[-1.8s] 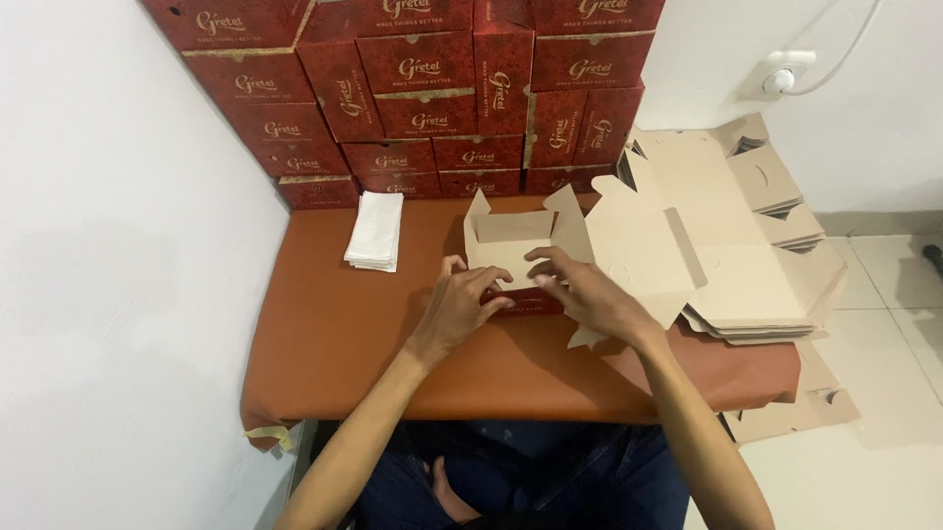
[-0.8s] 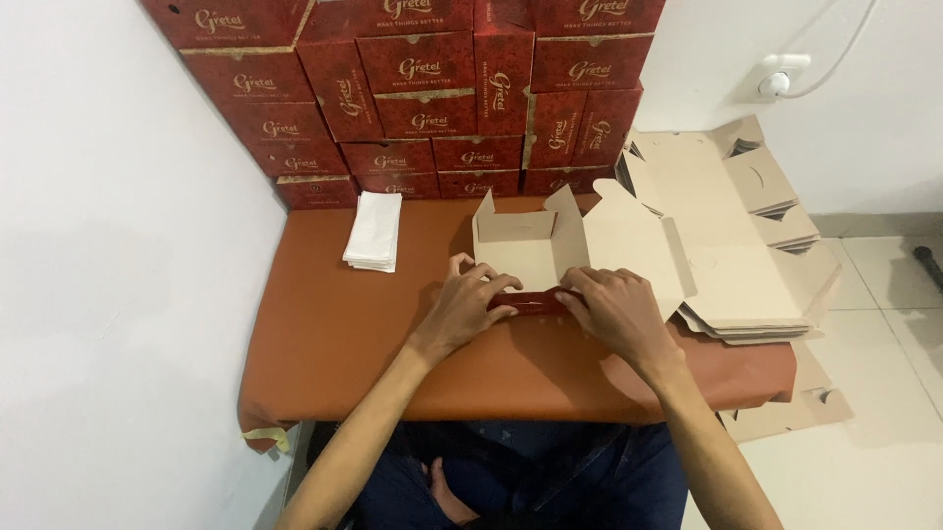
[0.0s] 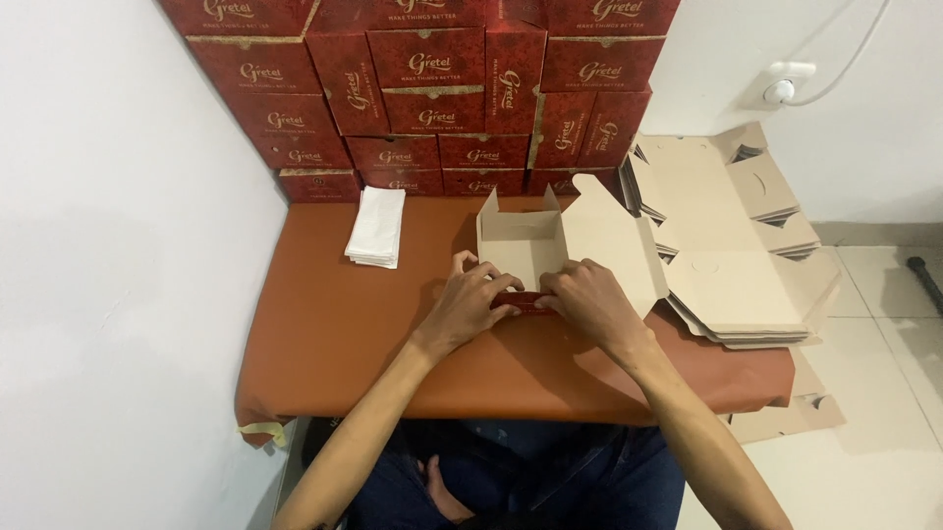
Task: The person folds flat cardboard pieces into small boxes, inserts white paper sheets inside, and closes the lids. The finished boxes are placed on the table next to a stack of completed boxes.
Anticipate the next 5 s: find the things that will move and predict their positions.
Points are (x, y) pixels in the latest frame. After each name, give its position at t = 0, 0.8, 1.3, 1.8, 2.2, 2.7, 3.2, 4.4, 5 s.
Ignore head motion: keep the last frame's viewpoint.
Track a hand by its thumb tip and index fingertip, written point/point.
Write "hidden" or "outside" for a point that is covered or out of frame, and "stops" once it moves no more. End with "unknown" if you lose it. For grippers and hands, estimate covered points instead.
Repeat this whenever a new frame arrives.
red cardboard box with gold patterned lid: (528, 265) (515, 291) (535, 307) (527, 297) (530, 281) stops
left hand: (510, 310)/(515, 290) (562, 379)/(554, 336) (533, 345)/(546, 328) (519, 334)/(517, 324) (520, 324)/(530, 297) (514, 333)/(537, 260) (496, 288)/(524, 266) (502, 312)/(510, 303) (512, 316)/(509, 312)
right hand: (543, 300)/(548, 294) (556, 313)/(562, 306) (570, 267)/(563, 260) (562, 244)/(527, 242) (572, 341)/(570, 336) (547, 318)/(561, 305) (545, 326)/(546, 309) stops

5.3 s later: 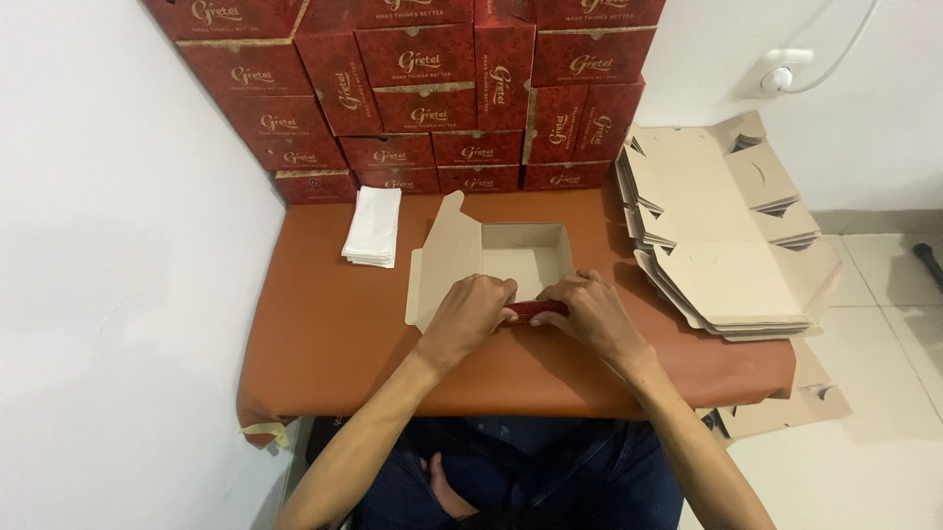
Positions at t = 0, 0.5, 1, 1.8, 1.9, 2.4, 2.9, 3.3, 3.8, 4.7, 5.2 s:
red cardboard box with gold patterned lid: (523, 272) (524, 273) (516, 291) (515, 283) stops
white paper sheet: (371, 225) (371, 225) (371, 225) (371, 225) (371, 225) (374, 220) (370, 219) (389, 202) (511, 248) (515, 260) (511, 286)
left hand: (508, 314)/(503, 309) (517, 318)/(513, 311) (475, 316)/(488, 315) (434, 265)/(453, 249) (388, 241)/(385, 227) (356, 244)/(340, 233) (340, 235)/(340, 233) (359, 209)/(360, 205) (486, 235)/(492, 218) (495, 251)/(495, 233) (459, 234)/(457, 206)
right hand: (536, 321)/(539, 305) (529, 326)/(533, 299) (561, 264)/(568, 260) (559, 302)/(562, 275) (562, 296)/(565, 271) (561, 291)/(559, 268) (571, 284)/(578, 259) (560, 263)/(563, 234) (558, 241)/(566, 200) (558, 251)/(564, 244) (571, 237)/(585, 208)

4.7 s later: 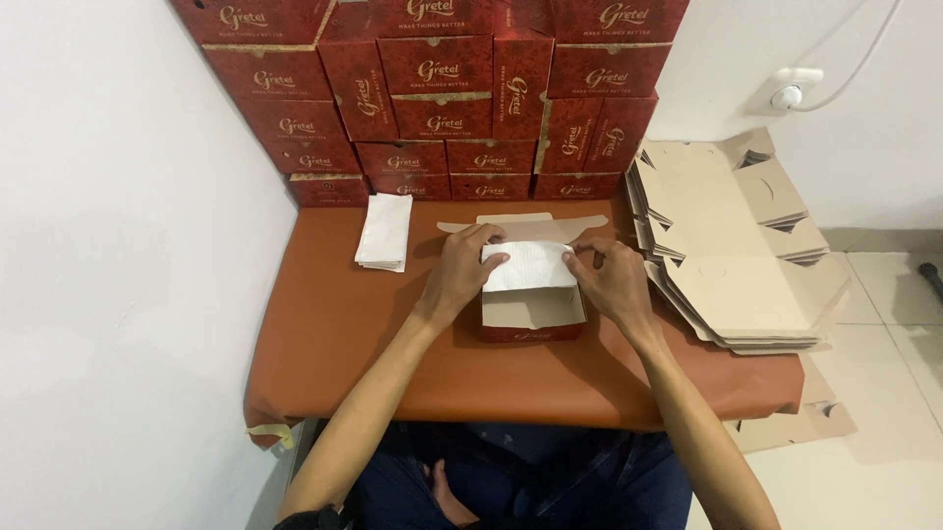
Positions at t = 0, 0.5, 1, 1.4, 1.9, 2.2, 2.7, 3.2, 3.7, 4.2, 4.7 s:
white paper sheet: (529, 266) (526, 293) (526, 293) (526, 293) (526, 293) (526, 293) hidden hidden hidden hidden hidden
left hand: (506, 258)/(507, 240) (471, 240)/(471, 213) (456, 220)/(460, 214) (467, 242)/(467, 224) (479, 270)/(481, 227) (478, 287)/(483, 242) (480, 305)/(485, 259) (492, 301)/(498, 276) (495, 310)/(500, 283) (491, 313)/(501, 285) (506, 327)/(503, 284)
right hand: (569, 259)/(574, 253) (582, 247)/(597, 218) (604, 217)/(601, 205) (591, 258)/(600, 224) (576, 282)/(581, 225) (579, 289)/(575, 236) (576, 304)/(571, 253) (568, 306)/(556, 276) (564, 313)/(557, 283) (565, 312)/(556, 283) (557, 319)/(554, 282)

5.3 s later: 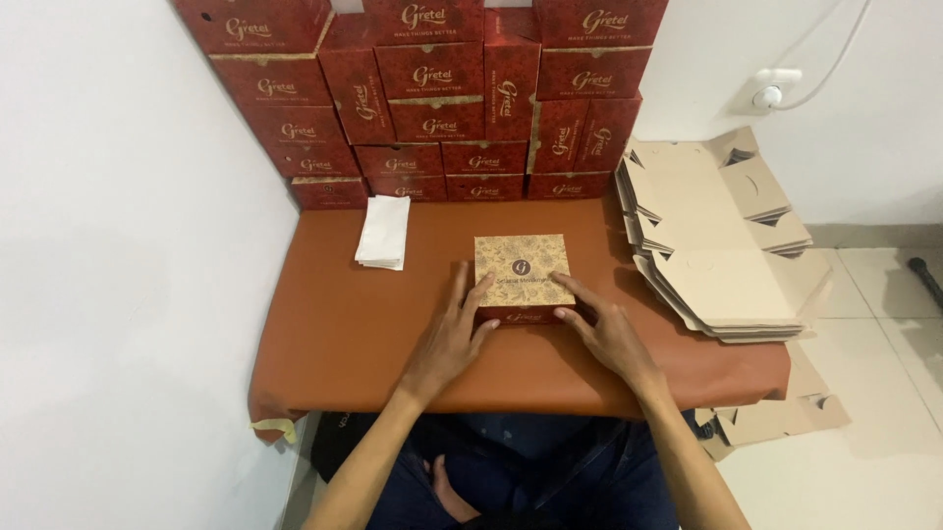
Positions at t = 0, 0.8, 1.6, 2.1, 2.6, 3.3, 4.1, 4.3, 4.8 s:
red cardboard box with gold patterned lid: (523, 278) (330, 315) (305, 236) (307, 225) stops
flat die-cut cardboard box blank: (706, 231) (706, 231) (706, 231) (706, 231) (706, 231) (706, 231) (734, 229) (751, 219) (700, 291)
left hand: (496, 324)/(496, 274) (347, 366)/(313, 341) (329, 278)/(306, 249) (333, 266)/(309, 236) (332, 270)/(294, 235) (612, 265)/(602, 265) (667, 245)/(662, 233) (678, 229)/(674, 227) (598, 302)/(598, 299)
right hand: (551, 309)/(549, 270) (377, 300)/(365, 290) (337, 270)/(326, 235) (351, 261)/(331, 227) (371, 265)/(352, 225) (785, 233)/(783, 220) (827, 201)/(834, 205) (873, 193)/(874, 196) (826, 278)/(826, 282)

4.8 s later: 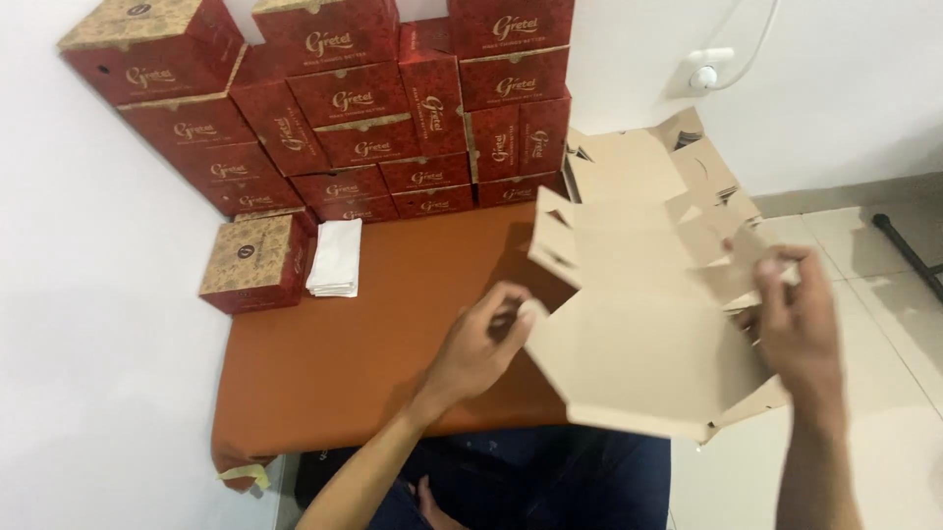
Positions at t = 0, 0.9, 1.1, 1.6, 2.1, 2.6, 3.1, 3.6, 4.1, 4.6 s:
flat die-cut cardboard box blank: (642, 287) (480, 305) stops
left hand: (532, 316)/(536, 311) (405, 367)/(398, 358) (414, 359)/(400, 356) (424, 370)/(383, 339) (424, 370)/(387, 338) (405, 382)/(382, 362) (490, 418)/(464, 369) (491, 407)/(471, 374) (428, 396)/(409, 362) (481, 445)/(462, 393)
right hand: (763, 261)/(765, 264) (547, 302)/(561, 299) (557, 316)/(581, 287) (547, 391)/(552, 358) (527, 391)/(515, 364) (523, 370)/(525, 369) (516, 375)/(516, 367) (503, 390)/(518, 369) (564, 376)/(557, 349) (523, 438)/(526, 387)

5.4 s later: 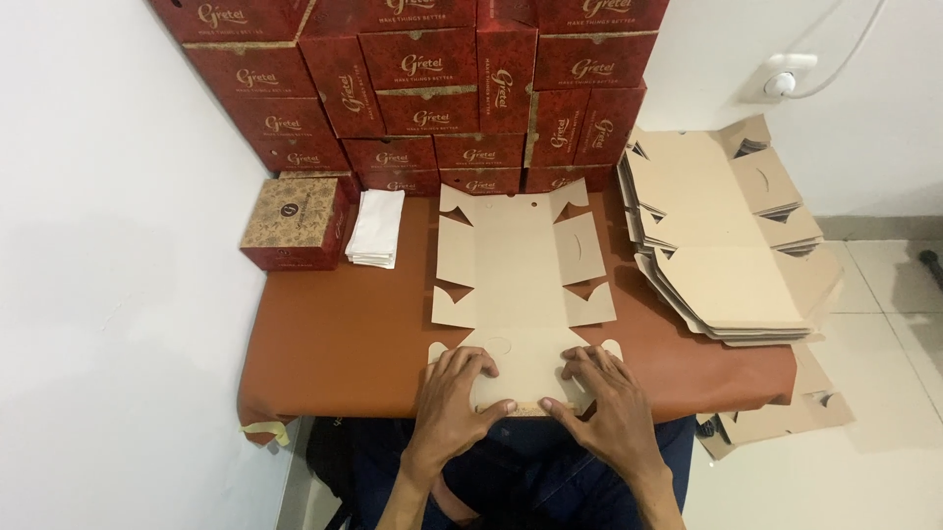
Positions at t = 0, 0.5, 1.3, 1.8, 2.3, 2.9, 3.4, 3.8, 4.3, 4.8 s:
left hand: (518, 402)/(497, 379) (518, 441)/(512, 387) (517, 441)/(510, 385) (463, 335)/(414, 299) (523, 350)/(496, 309) (512, 347)/(499, 312) (463, 322)/(462, 297) (462, 332)/(455, 312) (488, 437)/(494, 364) (468, 384)/(475, 373)
right hand: (543, 399)/(565, 383) (583, 358)/(601, 319) (538, 346)/(537, 308) (534, 342)/(534, 314) (539, 342)/(535, 309) (537, 343)/(521, 315) (580, 336)/(587, 299) (579, 340)/(586, 307) (575, 429)/(567, 367) (604, 386)/(612, 369)

